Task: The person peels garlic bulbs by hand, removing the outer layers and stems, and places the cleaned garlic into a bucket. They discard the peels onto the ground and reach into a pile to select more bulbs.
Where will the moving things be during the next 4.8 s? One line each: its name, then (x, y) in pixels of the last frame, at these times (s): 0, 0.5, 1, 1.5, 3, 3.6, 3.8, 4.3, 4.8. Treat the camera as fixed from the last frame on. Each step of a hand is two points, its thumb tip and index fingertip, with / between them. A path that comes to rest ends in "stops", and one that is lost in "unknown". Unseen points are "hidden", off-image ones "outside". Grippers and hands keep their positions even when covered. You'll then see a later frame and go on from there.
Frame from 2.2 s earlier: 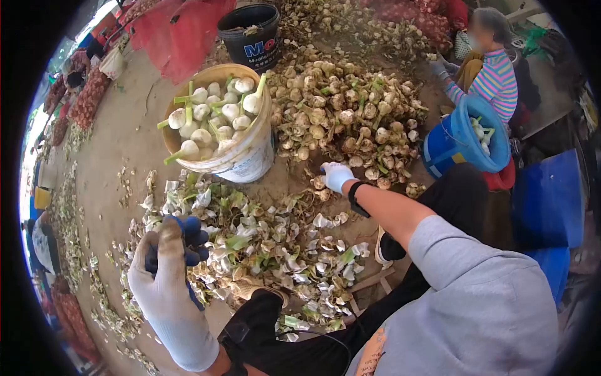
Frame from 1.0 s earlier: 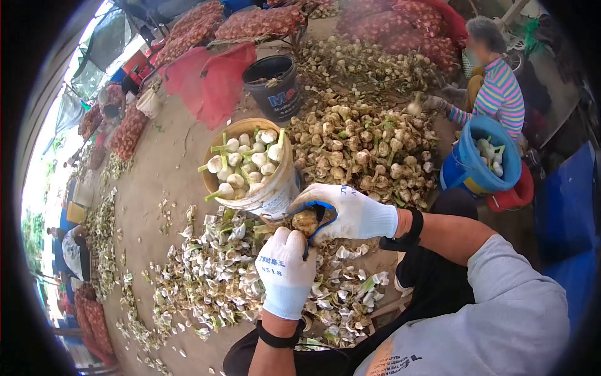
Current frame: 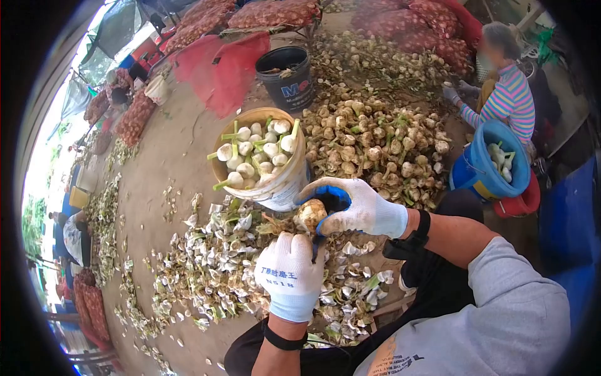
garlic bulb with stem: (311, 214) (303, 220) (305, 212) (302, 208) (302, 179) (286, 219) (288, 220) (288, 232) (293, 225)
small blue-handled knife: (316, 246) (283, 220) hidden hidden hidden (280, 242) (282, 244) (261, 248) (262, 257)
left hand: (317, 246)/(306, 252) (275, 216)/(279, 218) (284, 229)/(286, 225) (280, 224)/(278, 217) (218, 253)/(207, 246) (281, 246)/(270, 231) (284, 249)/(274, 232) (263, 243)/(259, 240) (253, 267)/(245, 267)
right hand: (318, 232)/(299, 199) (314, 242)/(295, 198) (311, 218)/(300, 199) (302, 227)/(294, 194) (314, 173)/(314, 166) (312, 235)/(296, 228) (315, 238)/(298, 237) (319, 252)/(306, 252) (324, 228)/(308, 230)

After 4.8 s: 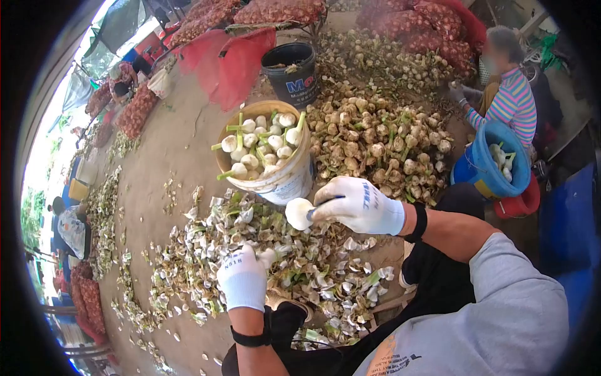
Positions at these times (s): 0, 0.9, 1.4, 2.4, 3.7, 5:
garlic bulb with stem: (300, 213) (256, 153) stops
garlic bulb with stem: hidden (353, 221) (321, 202) (318, 178) (300, 194) (299, 217)
small blue-handled knife: (267, 246) (265, 260) (314, 251) (306, 222) (286, 221) (291, 234)
left hand: (256, 257)/(248, 258) (259, 259)/(251, 250) (314, 252)/(305, 245) (310, 218)/(295, 238) (286, 218)/(276, 214) (293, 234)/(289, 227)
right hand: (330, 216)/(315, 217) (352, 226)/(355, 218) (324, 215)/(322, 199) (324, 200)/(312, 160) (311, 184)/(303, 181) (308, 228)/(300, 214)

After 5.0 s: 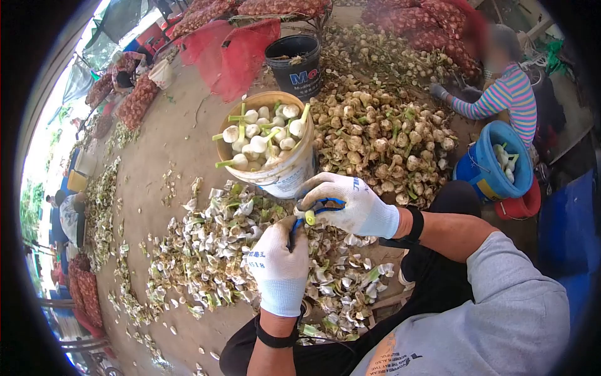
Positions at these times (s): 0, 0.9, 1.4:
garlic bulb with stem: (304, 211) (311, 191) (288, 190)
small blue-handled knife: (295, 228) (297, 238) (298, 243)
left hand: (297, 228)/(293, 221) (239, 221)/(244, 218) (295, 244)/(282, 233)
right hand: (313, 222)/(305, 207) (325, 187)/(316, 174) (296, 175)/(295, 171)

